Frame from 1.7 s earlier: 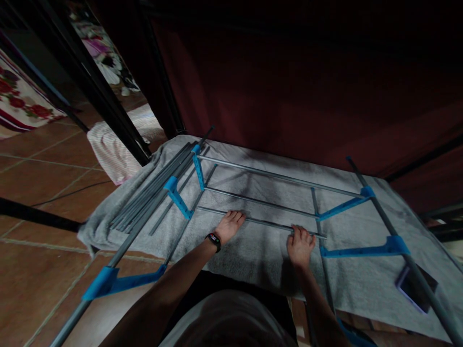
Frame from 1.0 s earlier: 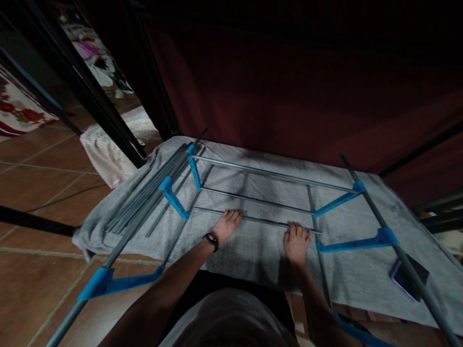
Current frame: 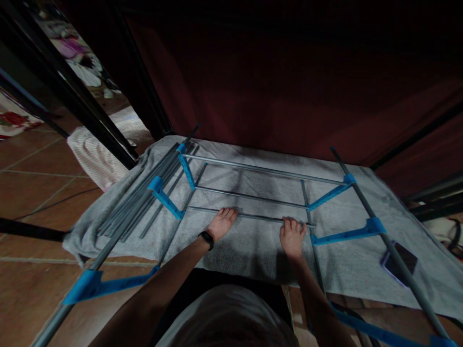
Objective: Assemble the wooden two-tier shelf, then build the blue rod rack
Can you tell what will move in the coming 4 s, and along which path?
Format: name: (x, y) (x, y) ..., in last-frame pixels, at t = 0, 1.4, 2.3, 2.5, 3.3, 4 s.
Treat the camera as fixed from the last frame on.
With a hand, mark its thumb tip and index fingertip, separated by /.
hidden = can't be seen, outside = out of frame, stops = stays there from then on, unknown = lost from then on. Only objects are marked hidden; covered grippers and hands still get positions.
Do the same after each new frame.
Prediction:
gray metal rod: (250, 216) (250, 211) (243, 210) stops
left hand: (230, 219)/(237, 214) (236, 215)/(240, 212) (235, 214)/(236, 212) (235, 214)/(237, 213) (231, 217)/(236, 212) (202, 197)/(204, 197)
right hand: (285, 228)/(283, 219) (289, 219)/(285, 214) (295, 224)/(301, 217) (300, 221)/(301, 221) stops

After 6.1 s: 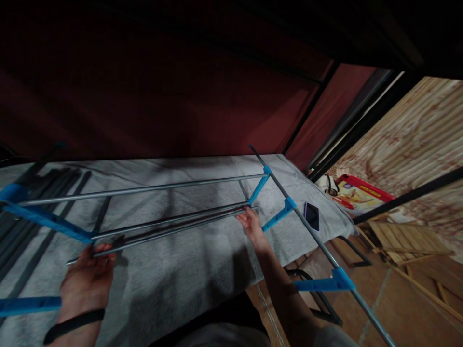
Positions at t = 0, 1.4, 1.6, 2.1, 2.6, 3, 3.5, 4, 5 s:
gray metal rod: (185, 227) (181, 230) (183, 234) (190, 235) (187, 237) (190, 236) stops

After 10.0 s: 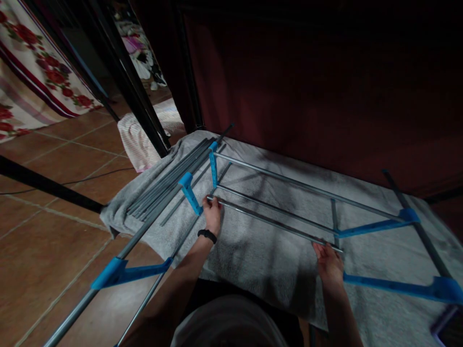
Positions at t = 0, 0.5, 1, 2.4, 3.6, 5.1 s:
gray metal rod: (267, 221) (267, 223) (268, 226) (265, 221) (265, 220) (273, 209)
left hand: (216, 197)/(212, 197) (222, 202)/(219, 206) (231, 213)/(231, 216) (249, 219)/(252, 217) (249, 217)/(255, 215) (260, 204)/(263, 202)

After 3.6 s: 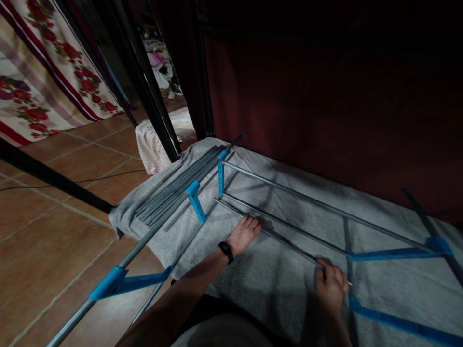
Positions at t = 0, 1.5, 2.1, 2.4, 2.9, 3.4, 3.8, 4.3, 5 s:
gray metal rod: (271, 233) (280, 222) (281, 222) (281, 222) (282, 223) (278, 227) (274, 229) (275, 230) (271, 225)
left hand: (254, 230)/(261, 228) (267, 216)/(270, 214) (266, 217)/(270, 214) (266, 217)/(269, 214) (267, 217)/(271, 214) (264, 223)/(267, 222) (258, 226)/(264, 226) (256, 225)/(263, 222) (266, 230)/(270, 224)
right hand: (319, 270)/(318, 262) (330, 259)/(333, 255) (330, 259)/(332, 255) (329, 259)/(331, 254) (331, 259)/(332, 254) (329, 263)/(330, 258) (324, 262)/(325, 258) (321, 260)/(319, 253) (342, 270)/(344, 260)

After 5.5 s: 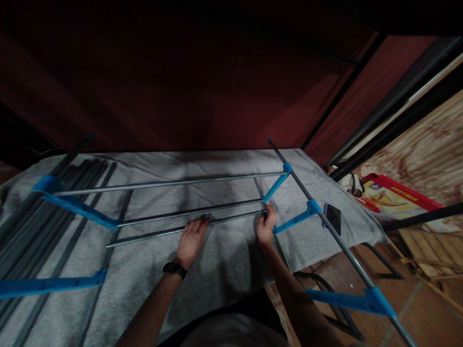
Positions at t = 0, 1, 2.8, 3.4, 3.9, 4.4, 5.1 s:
gray metal rod: (198, 225) (196, 215) (194, 210) (192, 209) (192, 211) stops
left hand: (201, 231)/(209, 221) (200, 219)/(207, 211) (201, 215)/(208, 206) (200, 212)/(208, 203) (199, 214)/(208, 203) (200, 213)/(208, 204) (200, 216)/(207, 207)
right hand: (263, 218)/(267, 206) (267, 203)/(272, 193) (268, 201)/(271, 191) unknown

